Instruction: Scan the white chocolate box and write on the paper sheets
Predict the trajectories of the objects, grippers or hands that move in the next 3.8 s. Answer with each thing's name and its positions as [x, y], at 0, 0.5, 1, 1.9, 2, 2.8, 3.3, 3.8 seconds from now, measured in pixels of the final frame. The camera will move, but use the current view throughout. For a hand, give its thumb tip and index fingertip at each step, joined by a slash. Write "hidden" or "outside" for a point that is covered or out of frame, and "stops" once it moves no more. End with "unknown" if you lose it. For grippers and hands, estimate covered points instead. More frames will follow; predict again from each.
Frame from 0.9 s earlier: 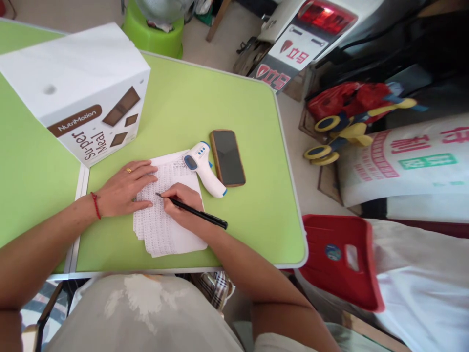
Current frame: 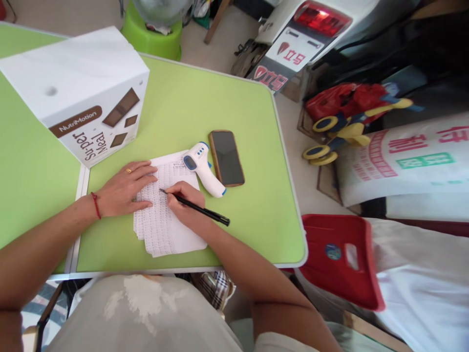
right hand: [171, 195]/[166, 197] [171, 197]/[167, 199] [173, 197]/[168, 200] [168, 202]/[163, 205] [168, 202]/[163, 207] [170, 200]/[166, 203] stops

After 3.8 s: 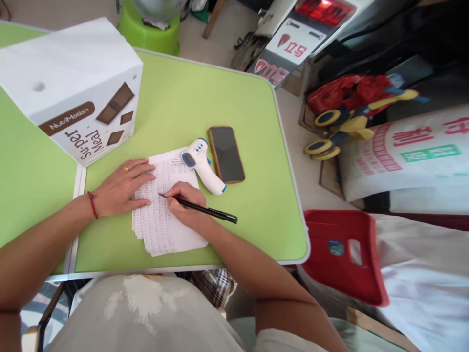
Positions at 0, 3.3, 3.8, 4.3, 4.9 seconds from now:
white chocolate box: [75, 87] hidden [148, 138] stops
white and blue scanner gun: [202, 165] [173, 195] stops
right hand: [171, 198]/[166, 201] [160, 215]/[158, 205] [160, 215]/[160, 211] [163, 215]/[157, 206] [164, 216]/[158, 209]

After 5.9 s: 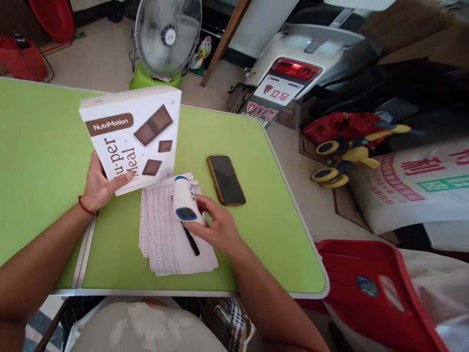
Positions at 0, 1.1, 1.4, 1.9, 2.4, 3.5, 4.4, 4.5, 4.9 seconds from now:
white chocolate box: [133, 140] [106, 128] stops
black pen: [191, 240] [191, 240] [184, 218] [200, 229] [200, 225] stops
white and blue scanner gun: [186, 202] [200, 195] stops
left hand: [132, 177]/[115, 153] [127, 180]/[84, 149] [160, 210]/[161, 184] [159, 224]/[159, 194] stops
right hand: [183, 220]/[184, 201] [181, 213]/[185, 205] [180, 215]/[174, 208] [179, 219]/[174, 215] [171, 218]/[166, 215] [171, 217]/[165, 219] [173, 216]/[167, 217] stops

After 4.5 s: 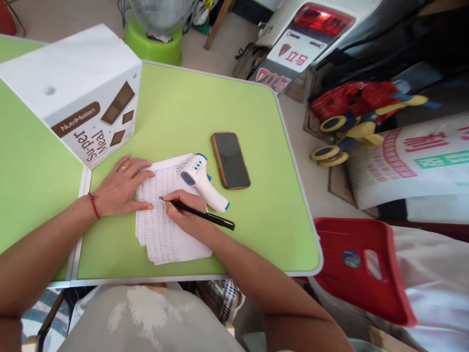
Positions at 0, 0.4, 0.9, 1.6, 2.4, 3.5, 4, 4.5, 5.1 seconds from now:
right hand: [170, 203]/[164, 204] [170, 201]/[164, 201] [171, 201]/[166, 202] [170, 209]/[166, 209] [170, 212]/[165, 216] [172, 208]/[167, 212] [172, 211]/[168, 216] [174, 206]/[171, 210] [174, 206]/[172, 209]

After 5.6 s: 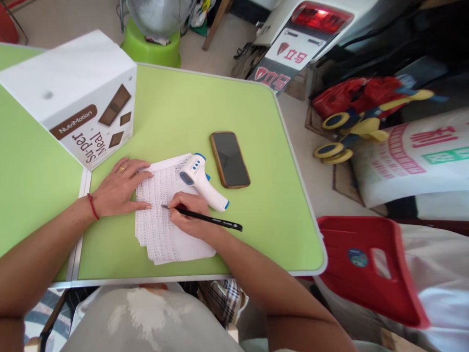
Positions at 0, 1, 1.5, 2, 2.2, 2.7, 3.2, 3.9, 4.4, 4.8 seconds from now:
white chocolate box: [77, 97] [90, 108] [95, 112] [146, 147] [150, 150] stops
black pen: [202, 217] [170, 217] stops
white and blue scanner gun: [202, 181] [194, 174] [193, 172] [177, 213] [176, 209] [172, 207] stops
right hand: [173, 209]/[171, 214] [191, 186]/[190, 168] [190, 185]/[198, 172] [173, 235]/[166, 225] [171, 231]/[161, 223] [166, 228]/[164, 224] [166, 228]/[161, 225] [166, 228]/[164, 228] [166, 228]/[163, 227] [165, 230]/[160, 225]

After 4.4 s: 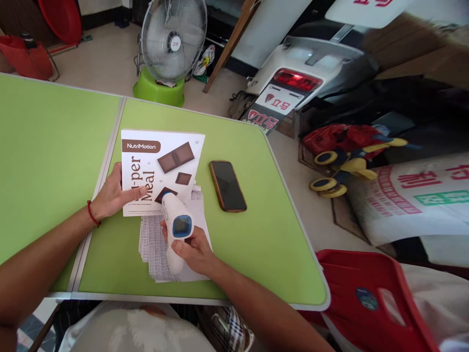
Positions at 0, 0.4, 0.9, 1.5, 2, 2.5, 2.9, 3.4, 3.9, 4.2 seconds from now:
white chocolate box: [160, 171] [160, 172] [161, 170] [96, 125] [98, 132] stops
black pen: [176, 232] [176, 232] [176, 232] [176, 232] [176, 232] [183, 224] [174, 232] [196, 237] stops
white and blue scanner gun: [177, 223] [175, 224] [180, 221] [196, 196] [202, 203] stops
left hand: [148, 189]/[139, 170] [149, 190]/[139, 171] [146, 189]/[135, 166] [108, 156]/[69, 140] [104, 164]/[58, 131] [134, 193]/[110, 176] [159, 218]/[159, 193] [159, 224]/[157, 197] stops
right hand: [172, 242]/[167, 242] [170, 244]/[165, 240] [174, 242]/[171, 233] [193, 207]/[198, 198] [183, 215]/[186, 204] [182, 219]/[168, 213] [170, 226]/[171, 215] [173, 223]/[165, 223] stops

